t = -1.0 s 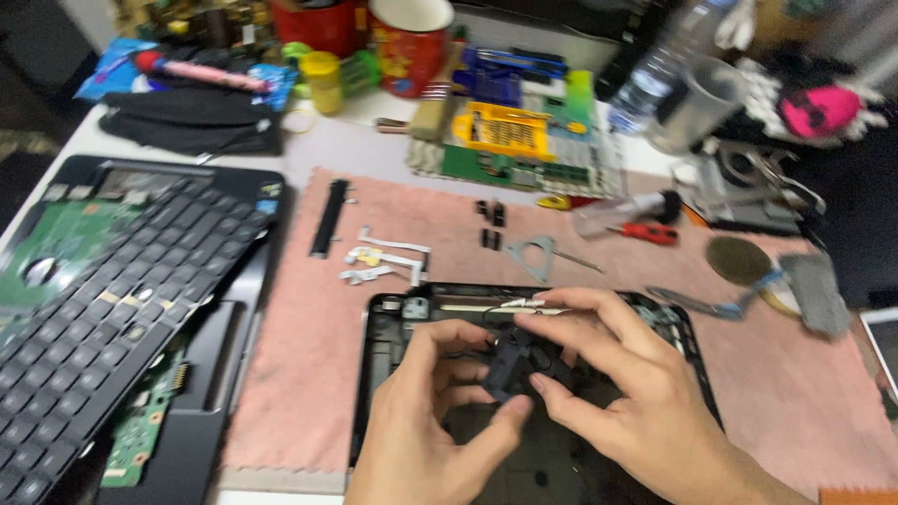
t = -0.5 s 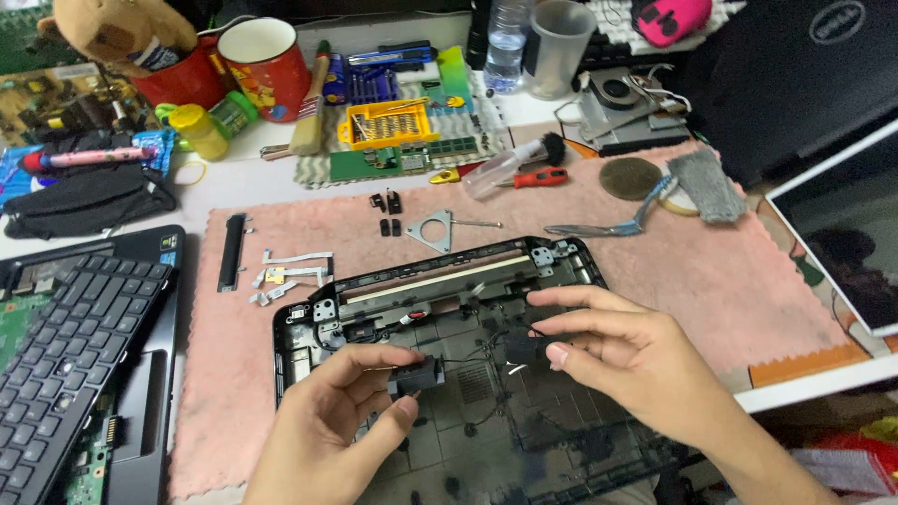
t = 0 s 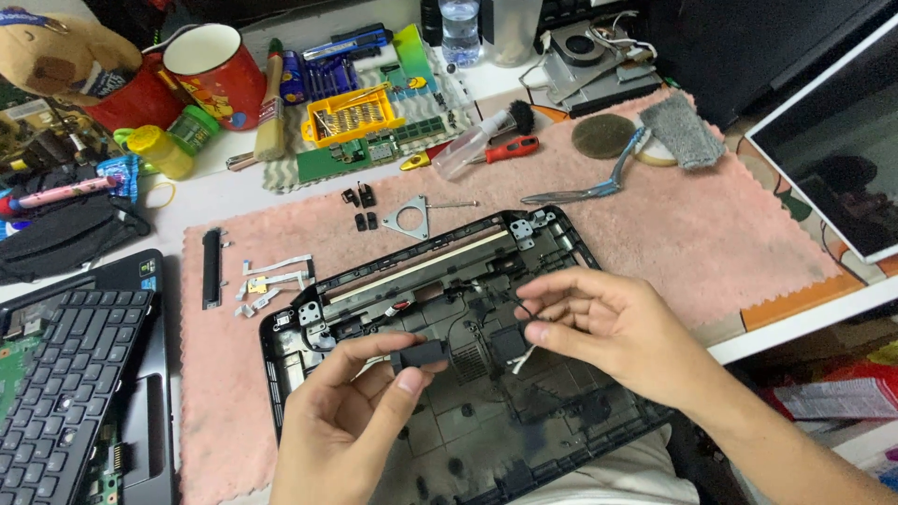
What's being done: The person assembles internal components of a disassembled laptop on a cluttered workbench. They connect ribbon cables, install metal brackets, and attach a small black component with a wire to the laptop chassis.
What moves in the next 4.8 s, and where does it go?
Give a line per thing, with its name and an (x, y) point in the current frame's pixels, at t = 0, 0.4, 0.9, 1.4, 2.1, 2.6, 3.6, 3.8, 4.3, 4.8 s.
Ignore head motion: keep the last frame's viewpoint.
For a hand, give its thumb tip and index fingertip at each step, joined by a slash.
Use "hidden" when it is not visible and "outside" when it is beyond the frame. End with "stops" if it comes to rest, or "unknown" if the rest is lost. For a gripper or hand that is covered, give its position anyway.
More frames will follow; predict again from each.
small black wired laptop speaker: (418, 356) (418, 389) (475, 351) (432, 343) (438, 355) (401, 346) (429, 384) (454, 385) (388, 371) hidden
small black wired laptop speaker: (511, 341) (506, 335) (509, 362) (461, 327) (462, 331) (425, 322) (508, 331) (546, 271) (612, 276) (359, 356)
left hand: (414, 376)/(415, 346) (416, 411)/(437, 338) (477, 362)/(486, 348) (429, 351)/(437, 343) (440, 367)/(423, 365) (414, 363)/(398, 353) (468, 395)/(436, 352) (491, 391)/(441, 335) (395, 401)/(397, 336) (361, 413)/(342, 366)
right hand: (531, 341)/(519, 299) (535, 348)/(540, 338) (512, 354)/(495, 311) (520, 338)/(524, 321) (526, 333)/(545, 323) (564, 311)/(581, 204) (534, 320)/(513, 298) (579, 280)/(560, 247) (628, 293)/(594, 250) (377, 365)/(362, 334)

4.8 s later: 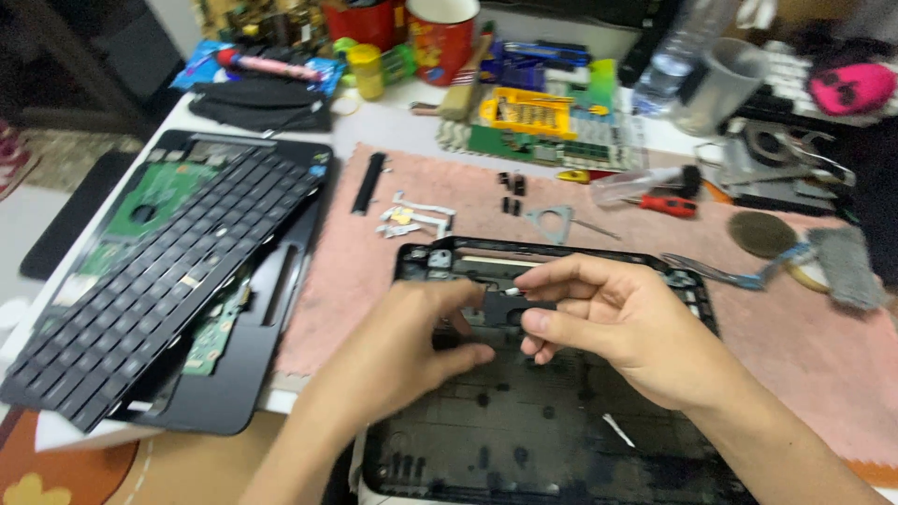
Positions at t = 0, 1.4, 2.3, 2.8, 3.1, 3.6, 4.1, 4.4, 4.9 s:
small black wired laptop speaker: hidden hidden hidden hidden hidden hidden (533, 333) (537, 316) (418, 93)
small black wired laptop speaker: (512, 309) (406, 257) (411, 254) (414, 249) (426, 254) (424, 290) (437, 307) (446, 264) (276, 136)
left hand: (492, 357)/(489, 311) (391, 273)/(385, 198) (388, 251)/(389, 203) (407, 263)/(414, 221) (408, 267)/(415, 240) (408, 305)/(409, 273) (421, 323)/(422, 294) (439, 289)/(446, 252) (273, 158)/(268, 123)
right hand: (531, 323)/(519, 292) (423, 269)/(418, 248) (426, 270)/(421, 250) (471, 264)/(464, 240) (457, 268)/(449, 238) (460, 286)/(462, 275) (550, 378)/(533, 299) (551, 343)/(542, 290) (422, 106)/(428, 116)

